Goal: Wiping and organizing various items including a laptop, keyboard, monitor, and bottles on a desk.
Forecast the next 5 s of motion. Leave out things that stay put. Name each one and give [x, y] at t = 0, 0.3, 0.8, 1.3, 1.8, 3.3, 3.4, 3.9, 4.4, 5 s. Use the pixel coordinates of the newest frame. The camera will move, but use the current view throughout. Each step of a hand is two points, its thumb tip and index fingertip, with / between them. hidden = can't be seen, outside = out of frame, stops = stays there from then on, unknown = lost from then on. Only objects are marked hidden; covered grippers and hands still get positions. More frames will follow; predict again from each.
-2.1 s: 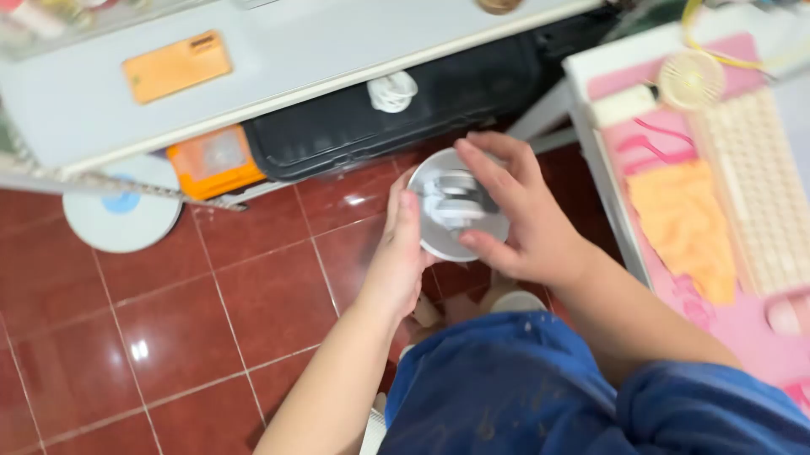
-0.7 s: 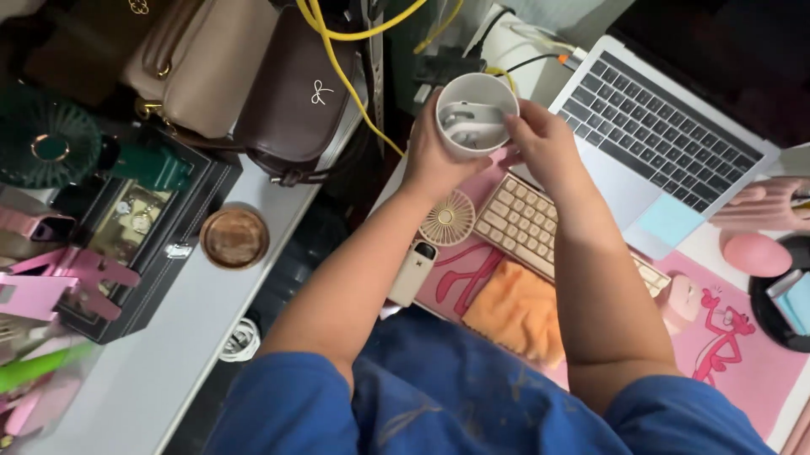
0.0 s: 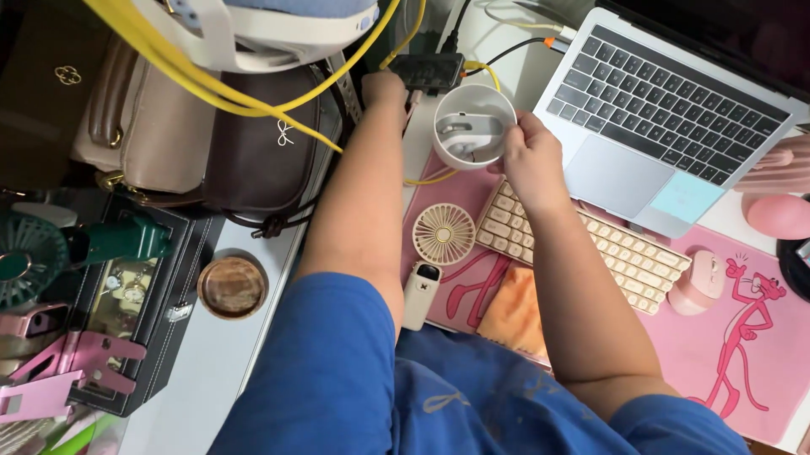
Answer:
white cup with small gadgets inside: [473, 126] [473, 121] [457, 102] [456, 81] [457, 87] [443, 104] stops
transparent gray power strip: [427, 71] [424, 61] [445, 44] [446, 47] [453, 49] [450, 70] [446, 67] [449, 66] [450, 66] hidden
yellow cable: [411, 182] [411, 182] [411, 182] [411, 182] [411, 182] [411, 182] [411, 182] [433, 144] [436, 151] [413, 194]
left hand: [383, 72]/[383, 79] [382, 54]/[387, 62] [392, 33]/[386, 31] [391, 30]/[397, 27] [406, 20]/[410, 16] [404, 51]/[406, 26] [401, 49]/[391, 21] [400, 43]/[424, 47] [400, 48]/[417, 50] [385, 82]/[385, 61]
right hand: [512, 125]/[497, 120] [511, 119]/[501, 106] [497, 87]/[496, 82] [484, 78]/[473, 70] [466, 102]/[485, 82] [528, 89]/[512, 74] [533, 94]/[506, 90] [477, 127]/[487, 92] [462, 150]/[465, 123] [422, 274]/[432, 187]

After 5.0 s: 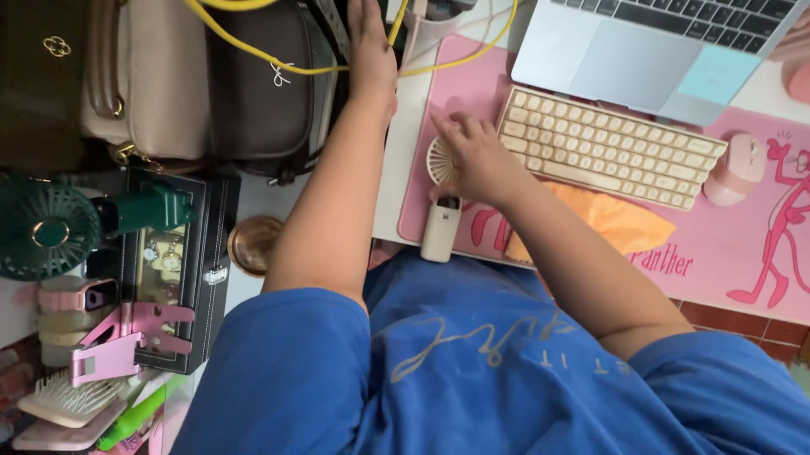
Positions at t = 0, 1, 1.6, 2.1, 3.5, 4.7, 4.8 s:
orange cleaning cloth: [592, 224] [618, 242] [616, 166] [471, 16] [473, 192] [385, 284] [403, 220]
cream handheld fan: [445, 196] [445, 196] [445, 196] [445, 196] [442, 199] [333, 226] [334, 223]
left hand: [366, 1]/outside [534, 177]/[546, 169] [463, 86]/[466, 67] outside [461, 191]/[423, 159] [319, 209]/[312, 182] [322, 206]/[318, 181]
right hand: [435, 205]/[432, 109] [552, 232]/[573, 206] [631, 141]/[619, 104] outside [478, 149]/[478, 126] [397, 248]/[382, 232] [423, 190]/[420, 173]

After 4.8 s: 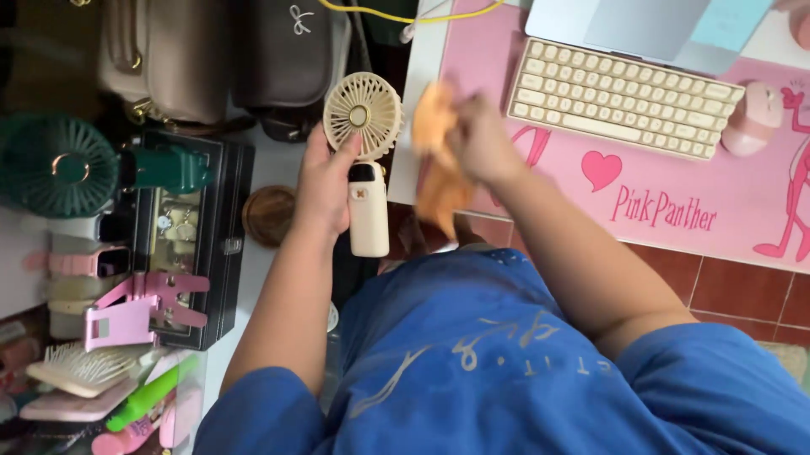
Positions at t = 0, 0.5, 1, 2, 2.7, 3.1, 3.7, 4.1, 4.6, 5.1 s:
orange cleaning cloth: [438, 152] [539, 185] [488, 186] [711, 220] [726, 193] [642, 170] [687, 6] outside outside outside
cream handheld fan: [366, 159] [455, 107] [469, 86] [474, 94] stops
left hand: [355, 135]/[350, 113] [455, 82]/[446, 62] [473, 73]/[430, 44] [537, 160]/[529, 128] [513, 152]/[515, 111] [514, 149]/[517, 107] [609, 56]/[624, 14] outside outside outside
right hand: [452, 132]/[448, 115] [560, 190]/[553, 158] [492, 197]/[505, 163] [726, 207]/[720, 190] [728, 180]/[751, 168] [667, 163]/[659, 132] outside outside outside outside

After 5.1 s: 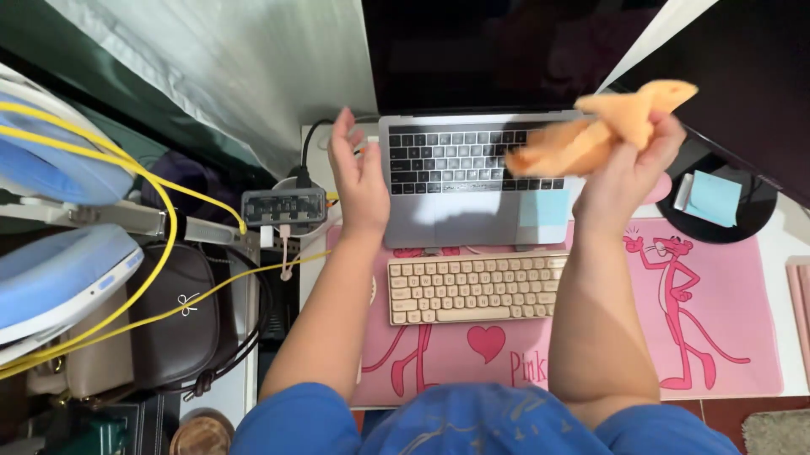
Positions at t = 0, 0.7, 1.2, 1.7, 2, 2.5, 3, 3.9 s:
orange cleaning cloth: [607, 124] [443, 51] outside [760, 94] outside outside outside outside
left hand: [373, 146]/[350, 114] [362, 90]/[376, 66] [454, 125]/[456, 99] [745, 215]/[762, 193] outside outside outside outside
right hand: [627, 132]/[634, 117] [463, 70]/[453, 29] outside [750, 120]/[743, 102] outside outside outside outside

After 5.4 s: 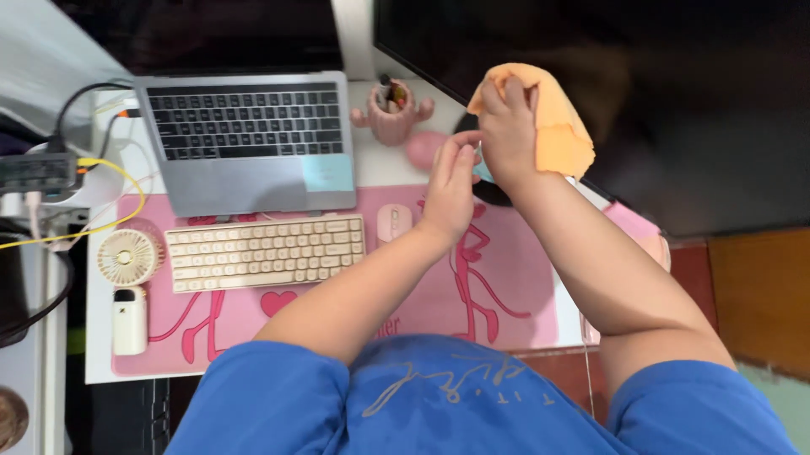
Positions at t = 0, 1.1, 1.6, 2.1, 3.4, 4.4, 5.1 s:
orange cleaning cloth: [547, 119] [442, 235] [290, 316] [384, 348] [549, 293] outside outside
left hand: [464, 149]/[478, 137] [403, 330]/[411, 311] [256, 393]/[251, 367] [194, 433]/[187, 416] [414, 441]/[416, 420] outside outside
right hand: [484, 129]/[487, 113] [455, 227]/[442, 207] [306, 335]/[308, 312] [374, 360]/[400, 336] [525, 305]/[538, 278] outside outside

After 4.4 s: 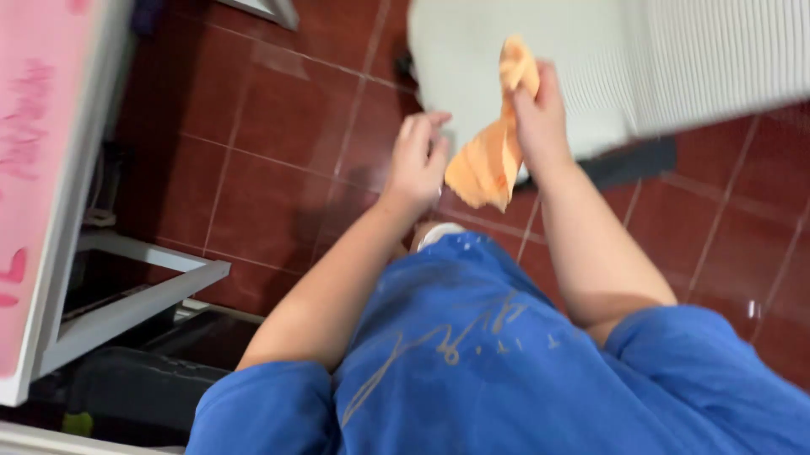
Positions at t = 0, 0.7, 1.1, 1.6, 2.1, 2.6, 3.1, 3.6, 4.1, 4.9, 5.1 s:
orange cleaning cloth: [496, 139] [574, 179] [631, 125] [644, 156] [533, 226] [757, 148] [757, 87] [593, 13] [589, 78] [745, 62] [763, 186]
white office chair with black armrests: [595, 70] [622, 86] [594, 90] [574, 89] [573, 108] [571, 187] [550, 214] [541, 163] [519, 158] [570, 209] [557, 214]
left hand: [446, 143]/[449, 119] [594, 159]/[597, 145] [593, 156]/[587, 143] [593, 179]/[582, 148] [504, 195]/[466, 166] [673, 203]/[649, 139] [677, 201]/[614, 165] [700, 122]/[647, 110] [645, 122]/[631, 102] [672, 120]/[637, 87] [600, 218]/[538, 186]
right hand: [512, 87]/[516, 69] [552, 178]/[559, 165] [653, 121]/[641, 124] [669, 123]/[675, 121] [550, 206]/[549, 195] [743, 132]/[733, 119] [768, 92]/[797, 61] outside [593, 60]/[586, 57] [780, 56]/[775, 6] [745, 228]/[739, 186]

